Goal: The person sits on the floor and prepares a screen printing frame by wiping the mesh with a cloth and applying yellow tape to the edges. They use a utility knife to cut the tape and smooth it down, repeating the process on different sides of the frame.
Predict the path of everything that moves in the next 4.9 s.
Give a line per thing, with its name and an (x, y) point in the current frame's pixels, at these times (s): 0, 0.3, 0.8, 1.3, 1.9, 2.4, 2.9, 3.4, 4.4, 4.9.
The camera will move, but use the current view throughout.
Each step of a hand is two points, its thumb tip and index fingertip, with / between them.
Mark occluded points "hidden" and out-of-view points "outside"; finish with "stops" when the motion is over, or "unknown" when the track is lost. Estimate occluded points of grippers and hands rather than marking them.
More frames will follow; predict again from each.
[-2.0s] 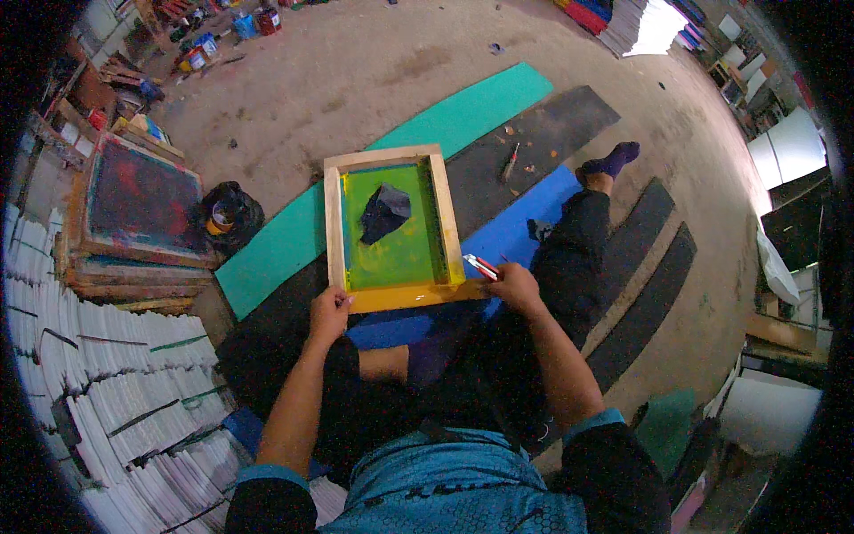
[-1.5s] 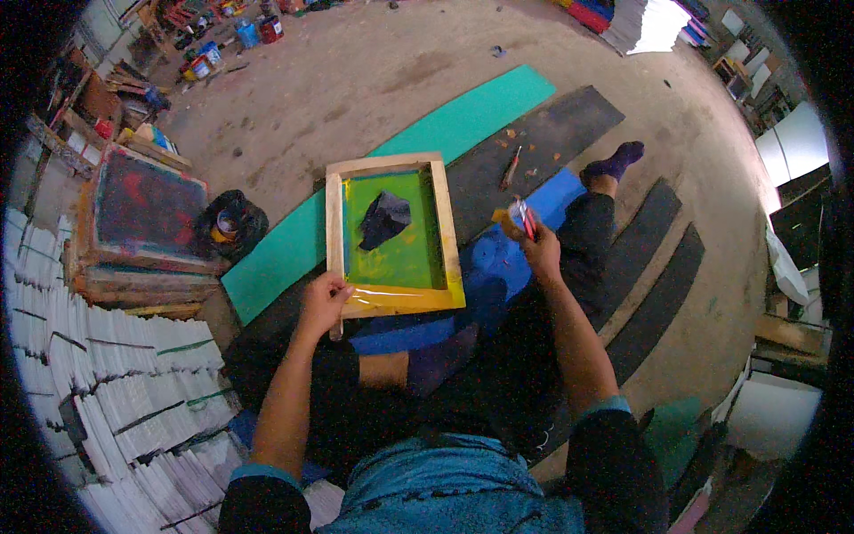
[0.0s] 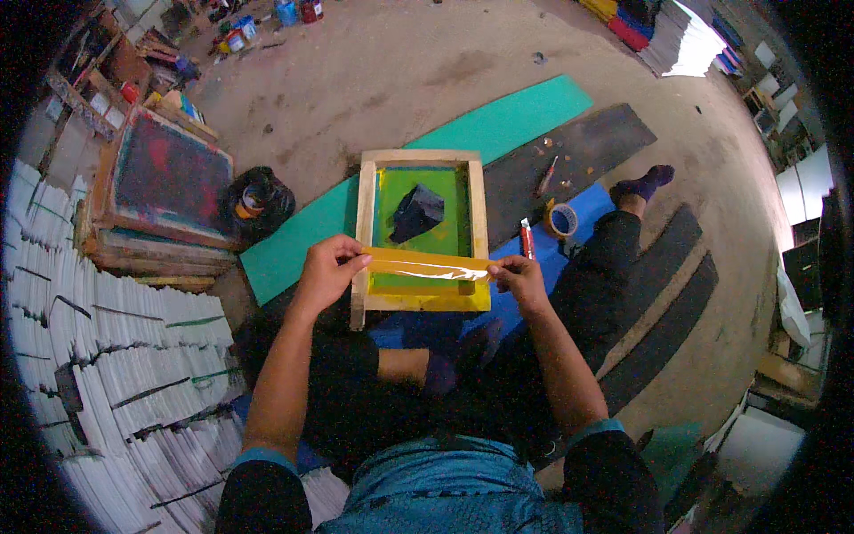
cut strip of yellow tape: (427, 264) (426, 278) (424, 281) (424, 280) (422, 284) (422, 291) (421, 285) (429, 271) (420, 278) (421, 300)
left hand: (367, 258)/(361, 254) (369, 272)/(363, 268) (371, 281)/(365, 275) (371, 276)/(364, 266) (365, 283)/(363, 277) (370, 286)/(367, 286) (368, 282)/(366, 280) (372, 281)/(371, 272) (369, 277)/(359, 262) (369, 293)/(368, 290)
right hand: (492, 268)/(492, 267) (488, 271)/(491, 273) (483, 276)/(486, 275) (483, 277)/(490, 270) (480, 287)/(485, 283) (481, 292)/(482, 288) (483, 286)/(485, 281) (496, 262)/(496, 259) (484, 281)/(482, 272) (480, 304)/(480, 298)

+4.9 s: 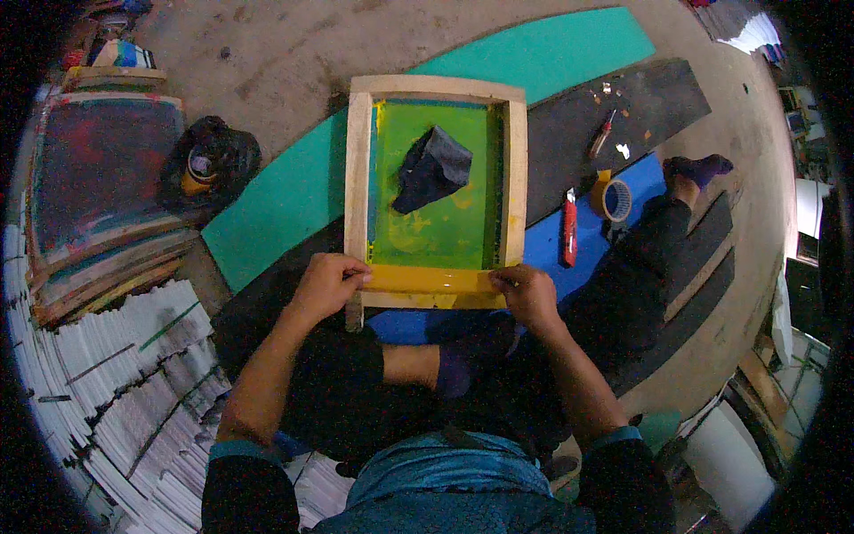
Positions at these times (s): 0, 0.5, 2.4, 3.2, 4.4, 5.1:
cut strip of yellow tape: (431, 280) (430, 287) (436, 289) (435, 247) (433, 254) (434, 256)
left hand: (366, 278)/(364, 270) (363, 287)/(368, 281) (379, 307)/(374, 283) (378, 273)/(373, 257) (369, 263)/(372, 258) (370, 274)/(369, 268)
right hand: (501, 284)/(501, 276) (499, 294)/(498, 288) (503, 300)/(509, 275) (495, 256)/(494, 239) (500, 255)/(495, 245) (505, 265)/(492, 252)

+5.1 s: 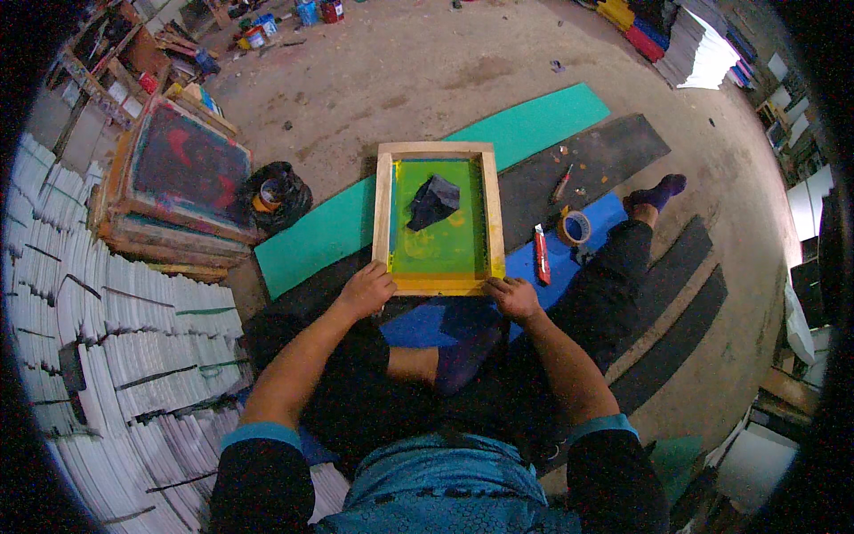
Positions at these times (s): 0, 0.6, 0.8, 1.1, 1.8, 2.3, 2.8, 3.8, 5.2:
dark wiping cloth: (434, 202) (434, 202) (434, 202) (434, 202) (434, 202) (434, 202) (434, 202) (423, 194) (387, 242)
cut strip of yellow tape: (438, 282) (437, 284) (444, 281) (441, 282) (437, 282) (438, 282) (440, 281) (460, 277) (460, 277)
left hand: (387, 292)/(386, 288) (393, 306)/(387, 291) (399, 307)/(395, 290) (397, 308)/(390, 285) (394, 306)/(388, 288) (395, 308)/(391, 290) (398, 308)/(393, 284) (392, 272)/(383, 261) (382, 263)/(377, 257)
right hand: (498, 296)/(486, 285) (496, 300)/(489, 289) (504, 301)/(497, 288) (501, 302)/(494, 289) (499, 301)/(492, 290) (500, 306)/(492, 292) (496, 305)/(493, 291) (450, 223)/(455, 211) (425, 274)/(423, 263)

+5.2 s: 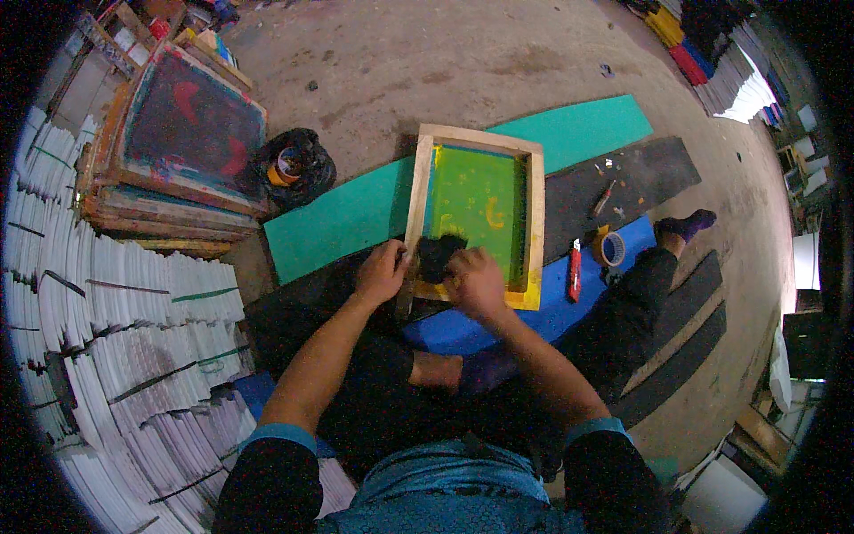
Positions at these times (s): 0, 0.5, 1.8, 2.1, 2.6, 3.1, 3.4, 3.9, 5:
dark wiping cloth: (439, 258) (420, 267) (501, 275) (438, 265) (495, 267) (427, 259) (427, 257) (503, 268) (441, 256)
right hand: (455, 278)/(454, 266) (423, 289)/(425, 282) (501, 300)/(501, 292) (443, 293)/(444, 285) (501, 296)/(498, 291) (430, 294)/(428, 283) (425, 293)/(427, 285) (510, 301)/(508, 294) (428, 294)/(428, 287)

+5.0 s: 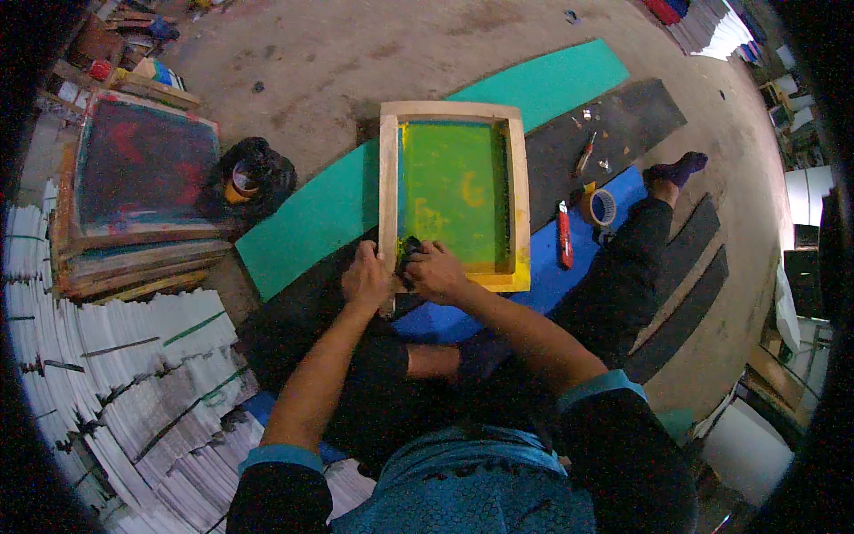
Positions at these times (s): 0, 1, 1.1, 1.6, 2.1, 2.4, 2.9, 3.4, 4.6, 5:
dark wiping cloth: (408, 258) (466, 265) (489, 268) (442, 242) (494, 227) stops
left hand: (379, 256)/(370, 248) (381, 255)/(371, 245) (382, 256)/(371, 245) (382, 250)/(368, 244) (392, 267)/(367, 250) (367, 230)/(351, 208) (368, 240)/(342, 237) (353, 219)/(342, 207) (438, 239)/(429, 227) (502, 226)/(495, 202)
right hand: (413, 283)/(412, 275) (472, 276)/(474, 274) (487, 274)/(490, 271) (449, 232)/(450, 222) (501, 227)/(506, 204) (492, 241)/(495, 225) (506, 244)/(497, 218) (477, 250)/(473, 229) (581, 210)/(582, 206) (583, 226)/(580, 218)

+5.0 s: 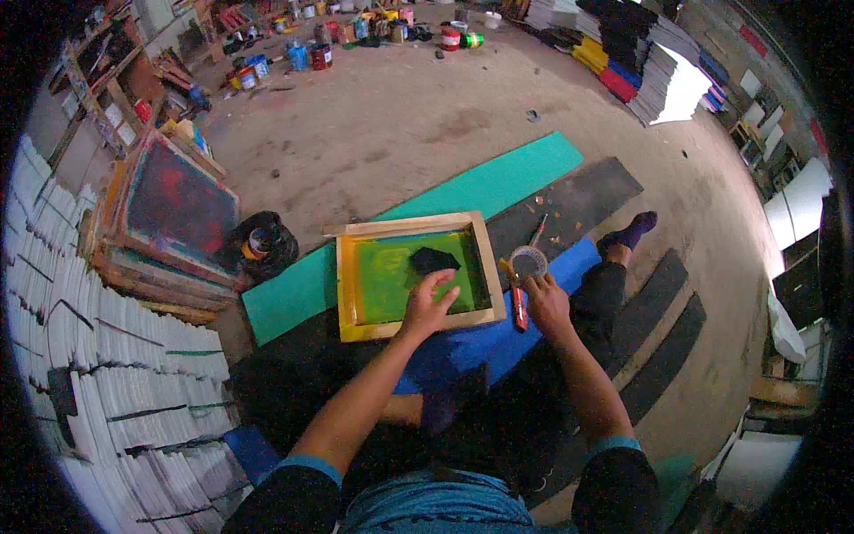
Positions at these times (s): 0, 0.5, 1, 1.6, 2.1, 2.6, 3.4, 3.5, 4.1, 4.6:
roll of yellow tape: (527, 264) (477, 276) (415, 319) (408, 313) (413, 311) (468, 312) (525, 341) (525, 341) stops
left hand: (457, 291)/(451, 273) (455, 287)/(451, 267) (402, 299)/(397, 297) (385, 303)/(379, 301) (386, 304)/(383, 306) (356, 303)/(356, 303) (344, 349)/(340, 346) stops
right hand: (533, 291)/(529, 284) (490, 301)/(486, 296) (449, 323)/(456, 299) (431, 346)/(436, 320) (426, 322)/(427, 299) (465, 325)/(460, 299) (514, 359)/(521, 338) (514, 358)/(521, 339) (523, 351)/(524, 336) (519, 352)/(517, 340)

